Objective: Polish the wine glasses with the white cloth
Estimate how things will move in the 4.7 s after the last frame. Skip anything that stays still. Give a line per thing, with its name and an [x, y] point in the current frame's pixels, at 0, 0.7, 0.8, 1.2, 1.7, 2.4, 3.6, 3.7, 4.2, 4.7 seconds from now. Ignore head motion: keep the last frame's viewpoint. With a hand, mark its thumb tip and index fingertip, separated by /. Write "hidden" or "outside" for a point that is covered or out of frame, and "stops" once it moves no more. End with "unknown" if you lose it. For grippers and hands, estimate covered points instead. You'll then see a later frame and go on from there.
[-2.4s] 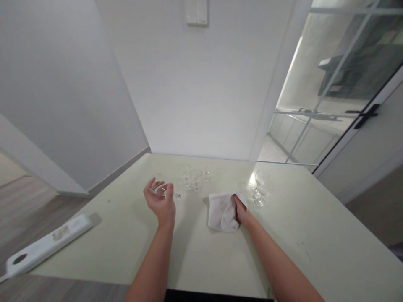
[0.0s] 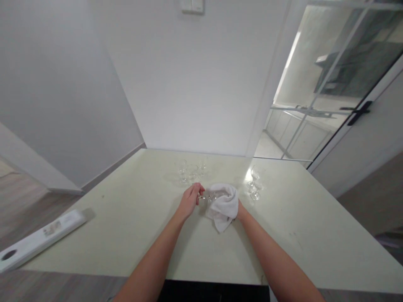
white cloth: [225, 206] [225, 204] [225, 202] [226, 205] [226, 203] [228, 195] [219, 211] stops
left hand: [200, 184]/[205, 191] [201, 186]/[205, 191] [204, 189]/[207, 187] [201, 187]/[203, 194] [208, 194]/[208, 194] [194, 183]/[196, 192] [202, 187]/[202, 197] stops
right hand: [216, 204]/[215, 194] [217, 202]/[215, 191] [222, 195]/[219, 191] [220, 201]/[218, 194] [222, 195]/[218, 192] [227, 191]/[226, 185] [220, 203]/[216, 203] [222, 199]/[218, 200] [220, 205]/[216, 201] [219, 200]/[218, 201]

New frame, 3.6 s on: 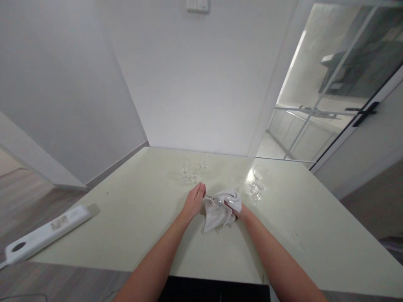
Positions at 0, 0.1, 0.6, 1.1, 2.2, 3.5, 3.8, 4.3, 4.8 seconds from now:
white cloth: [221, 211] [221, 210] [221, 209] [223, 210] [232, 198] [225, 208] [225, 201] [230, 192] [229, 195]
clear wine glass: [220, 201] [220, 200] [221, 201] [220, 199] [231, 190] [218, 196] [212, 189] [203, 183] [217, 193]
left hand: [204, 186]/[204, 196] [205, 186]/[205, 196] [204, 187]/[205, 198] [205, 186]/[205, 197] [219, 195]/[219, 202] [217, 196]/[213, 182] [208, 187]/[202, 179] [201, 184]/[191, 177] [216, 199]/[205, 182]
right hand: [222, 202]/[218, 202] [223, 198]/[220, 200] [222, 204]/[218, 200] [221, 199]/[220, 200] [228, 188]/[228, 190] [223, 197]/[218, 198] [229, 193]/[227, 192] [248, 182]/[232, 180] [235, 188]/[226, 188]

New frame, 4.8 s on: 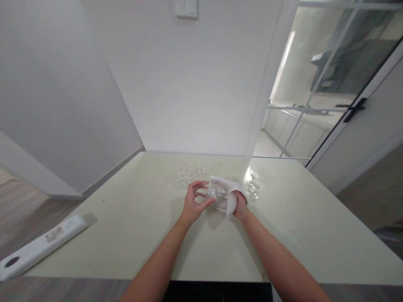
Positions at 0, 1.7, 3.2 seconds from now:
white cloth: [226, 195] [224, 211] [226, 209]
clear wine glass: [214, 194] [213, 204] [214, 201]
left hand: [213, 199]/[202, 183] [218, 209]/[210, 196] [215, 200]/[212, 190]
right hand: [232, 188]/[223, 189] [220, 204]/[220, 203] [220, 199]/[218, 201]

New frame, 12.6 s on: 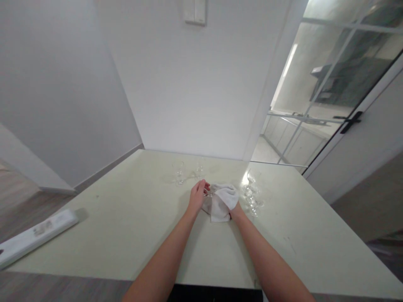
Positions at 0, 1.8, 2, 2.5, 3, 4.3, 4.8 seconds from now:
white cloth: hidden [224, 197] [222, 197] [222, 206] [221, 208] stops

